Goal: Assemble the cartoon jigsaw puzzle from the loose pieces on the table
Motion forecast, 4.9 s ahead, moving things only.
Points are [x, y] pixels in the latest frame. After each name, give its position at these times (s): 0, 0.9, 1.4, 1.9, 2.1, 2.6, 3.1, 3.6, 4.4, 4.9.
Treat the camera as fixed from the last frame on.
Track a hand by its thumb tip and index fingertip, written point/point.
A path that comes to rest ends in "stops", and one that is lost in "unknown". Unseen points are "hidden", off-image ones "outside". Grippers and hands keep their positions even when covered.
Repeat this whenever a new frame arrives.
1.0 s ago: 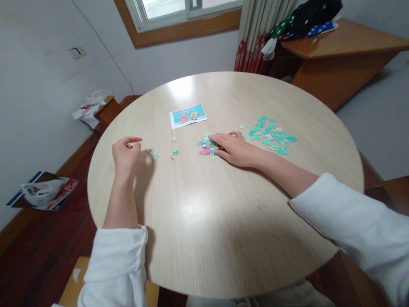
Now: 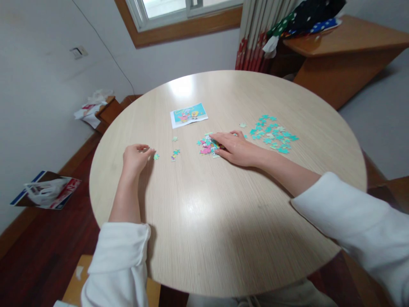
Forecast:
small yellow and white edge puzzle piece: [174, 158] [174, 158] [174, 158] [174, 158] [174, 158] [173, 157] [174, 157] [174, 157] [175, 155] [180, 150]

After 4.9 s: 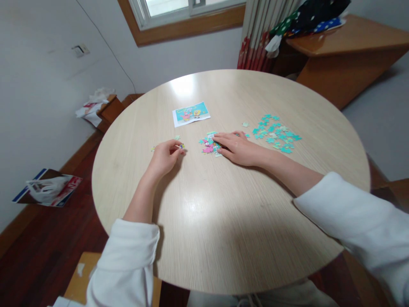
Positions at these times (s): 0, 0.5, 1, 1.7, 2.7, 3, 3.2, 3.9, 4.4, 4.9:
small yellow and white edge puzzle piece: [183, 148] [187, 148] [188, 147] [190, 150] [191, 151] [191, 152] [192, 153] [194, 155] [196, 157] [199, 156]
left hand: [184, 150]/[183, 148] [185, 150]/[189, 143] [186, 150]/[189, 143] [189, 152]/[188, 150] [191, 152]/[187, 150] [189, 152]/[187, 152] [190, 153]/[188, 153] [194, 155]/[194, 156] [197, 160]/[197, 158] [201, 155]/[197, 158]

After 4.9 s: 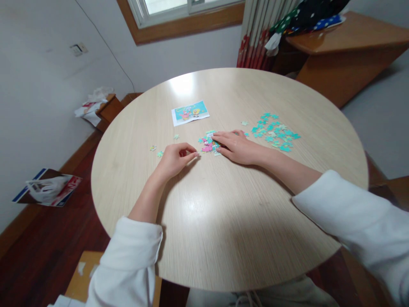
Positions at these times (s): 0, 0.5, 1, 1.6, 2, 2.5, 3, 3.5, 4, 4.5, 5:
small yellow and white edge puzzle piece: [198, 155] [196, 152] [199, 152] [202, 151] [205, 151] [207, 155] stops
left hand: [199, 154]/[196, 157] [194, 150]/[193, 154] [196, 149]/[196, 153] [200, 150]/[201, 153] [203, 151]/[204, 153] [206, 155]/[204, 158] [205, 158]/[204, 160] [205, 158]/[205, 161] [198, 152]/[204, 153] [198, 154]/[205, 156] [196, 152]/[202, 154]

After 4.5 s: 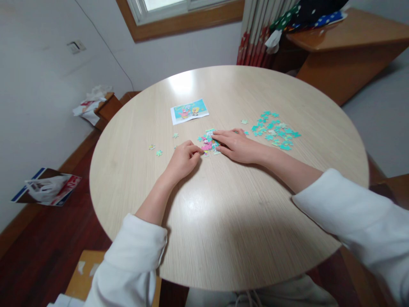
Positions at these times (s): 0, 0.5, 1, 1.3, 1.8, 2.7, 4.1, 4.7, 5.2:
small yellow-green puzzle piece: [152, 147] [152, 147] [152, 147] [152, 147] [152, 147] [153, 149] [155, 145] [165, 140] [179, 141]
left hand: [197, 153]/[204, 155] [195, 151]/[201, 153] [165, 141]/[171, 140] [149, 143]/[156, 139] [144, 149]/[148, 146] [152, 149]/[152, 149] [153, 148]/[154, 144] [164, 142]/[164, 143] [181, 143]/[176, 149]

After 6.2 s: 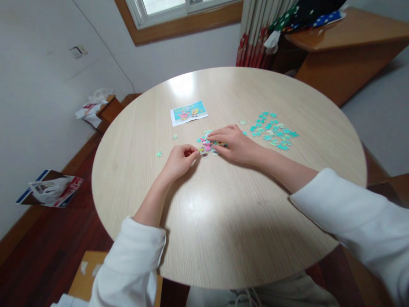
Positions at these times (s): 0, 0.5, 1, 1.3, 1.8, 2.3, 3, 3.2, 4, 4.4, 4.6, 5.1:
small yellow-green puzzle piece: [201, 150] [206, 152] [207, 152] [207, 150] [209, 148] [210, 149] [210, 151] stops
right hand: [212, 146]/[203, 143] [207, 154]/[200, 151] [207, 153]/[202, 153] [208, 152]/[205, 150] [209, 151]/[206, 149] [210, 150]/[207, 148] [211, 154]/[208, 153] [211, 155]/[207, 154] [211, 155]/[208, 154] [214, 147]/[208, 150] [214, 147]/[208, 150] [220, 148]/[211, 153]

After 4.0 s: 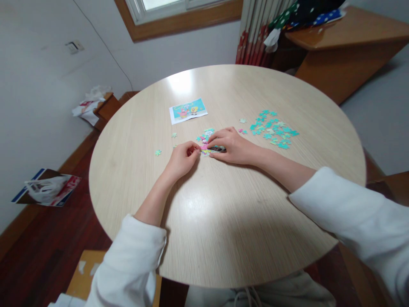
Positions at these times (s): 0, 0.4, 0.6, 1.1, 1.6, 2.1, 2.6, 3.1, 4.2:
left hand: [198, 151]/[201, 153] [198, 151]/[201, 154] [198, 151]/[201, 154] [198, 151]/[201, 153] [198, 151]/[201, 154] [198, 152]/[201, 154] [198, 152]/[201, 154] [197, 151]/[200, 154] [145, 136]/[147, 137]
right hand: [210, 153]/[206, 153] [212, 146]/[206, 148] [213, 145]/[207, 148] [219, 146]/[209, 151] [218, 148]/[209, 154] [218, 148]/[209, 154] [219, 144]/[211, 151] [221, 139]/[213, 145] [222, 139]/[214, 144]

